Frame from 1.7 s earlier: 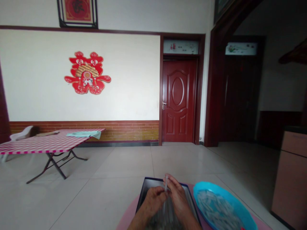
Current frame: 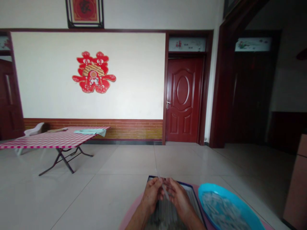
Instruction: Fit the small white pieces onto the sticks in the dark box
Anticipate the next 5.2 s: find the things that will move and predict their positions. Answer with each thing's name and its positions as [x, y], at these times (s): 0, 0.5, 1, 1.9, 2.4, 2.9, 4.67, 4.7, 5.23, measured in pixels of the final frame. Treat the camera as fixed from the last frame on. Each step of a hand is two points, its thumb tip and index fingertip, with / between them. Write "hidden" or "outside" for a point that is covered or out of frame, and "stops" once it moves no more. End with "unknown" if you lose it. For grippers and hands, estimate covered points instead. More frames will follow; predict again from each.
translucent plastic stick: [164, 188] [161, 182] [158, 180] [148, 172] [148, 173] [146, 172] [158, 180] [159, 181] [165, 186]
left hand: [163, 178]/[165, 184] [162, 177]/[163, 175] [161, 175]/[162, 177] [156, 174]/[155, 176] [155, 173]/[154, 176] [153, 171]/[152, 176] [167, 182]/[167, 179] [168, 183]/[168, 180] [171, 188]/[169, 184]
right hand: [171, 178]/[166, 180] [170, 183]/[171, 180] [169, 180]/[169, 182] [160, 215]/[152, 209] [153, 224]/[141, 208] [153, 213]/[146, 213] [171, 181]/[171, 178] stops

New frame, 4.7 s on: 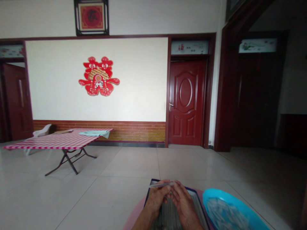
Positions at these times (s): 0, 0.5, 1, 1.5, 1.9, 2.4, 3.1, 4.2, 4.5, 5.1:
translucent plastic stick: [162, 185] [169, 190] [168, 188] [166, 187] [165, 188] [165, 188] [165, 189] [168, 188] stops
left hand: [171, 187]/[171, 184] [175, 192]/[173, 188] [172, 194]/[174, 185] [171, 189]/[171, 183] [172, 188]/[171, 185] [172, 187]/[171, 186] [172, 188]/[172, 188] [174, 189]/[174, 189] [173, 192]/[174, 190] [173, 193]/[176, 192]
right hand: [175, 184]/[175, 182] [175, 184]/[174, 181] [174, 185]/[173, 183] [182, 176]/[179, 172] [226, 216]/[219, 216] unknown

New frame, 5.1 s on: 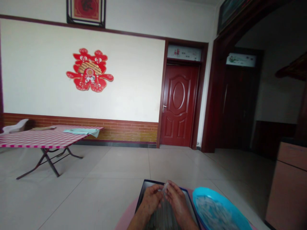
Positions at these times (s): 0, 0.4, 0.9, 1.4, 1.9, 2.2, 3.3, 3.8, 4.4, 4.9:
small white plastic piece: [166, 187] [166, 187] [166, 187] [179, 185] hidden hidden hidden hidden hidden hidden
small black piece: hidden hidden hidden hidden hidden hidden hidden [190, 193] [166, 185] [166, 186]
right hand: [168, 185]/[167, 182] [167, 185]/[167, 182] [166, 186]/[166, 183] [180, 183]/[179, 179] [214, 211]/[209, 209] outside unknown

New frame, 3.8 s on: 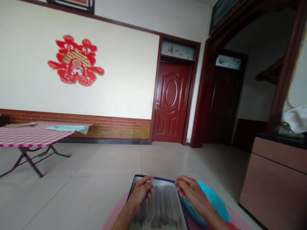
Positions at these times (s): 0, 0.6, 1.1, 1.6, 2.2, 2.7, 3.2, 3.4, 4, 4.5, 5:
small black piece: [177, 184] [155, 179] [156, 179] [155, 179] [154, 180] stops
left hand: [153, 182]/[154, 178] [154, 182]/[155, 179] [154, 183]/[154, 181] [154, 183]/[155, 182] [154, 185]/[155, 183] [156, 184]/[156, 186] [156, 183]/[156, 188] stops
right hand: [178, 181]/[177, 187] [156, 177]/[157, 179] [158, 178]/[156, 177] [157, 178]/[155, 177] [155, 179]/[153, 178] [155, 180]/[154, 179] [155, 181]/[153, 179] [154, 181]/[153, 179] [156, 176]/[154, 182] stops

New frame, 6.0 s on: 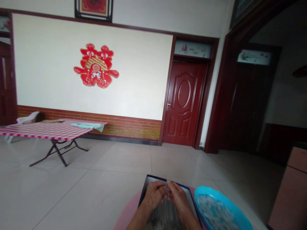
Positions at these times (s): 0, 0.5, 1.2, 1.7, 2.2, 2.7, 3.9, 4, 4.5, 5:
translucent plastic stick: [166, 187] [166, 188] [166, 187] [167, 188] [168, 186] [162, 182] [154, 186] [154, 184] [158, 184] [160, 185]
small black piece: [166, 185] [167, 185] [167, 185] [168, 185] [177, 185] hidden [153, 172] [155, 173] [161, 176] [163, 178]
left hand: [169, 186]/[170, 192] [169, 187]/[170, 193] [170, 186]/[170, 193] [169, 187]/[171, 192] [166, 187]/[171, 183] [158, 173]/[158, 174] [157, 173]/[156, 171] [159, 175]/[157, 172] [162, 176]/[162, 177] [165, 179]/[164, 181]

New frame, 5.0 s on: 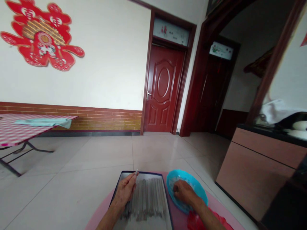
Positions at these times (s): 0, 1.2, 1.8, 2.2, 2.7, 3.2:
translucent plastic stick: [133, 180] [141, 182] stops
left hand: [138, 174]/[139, 175] [143, 183]/[148, 176] [139, 183]/[142, 181] [139, 184]/[144, 190] [142, 180]/[144, 191] [138, 183]/[145, 190]

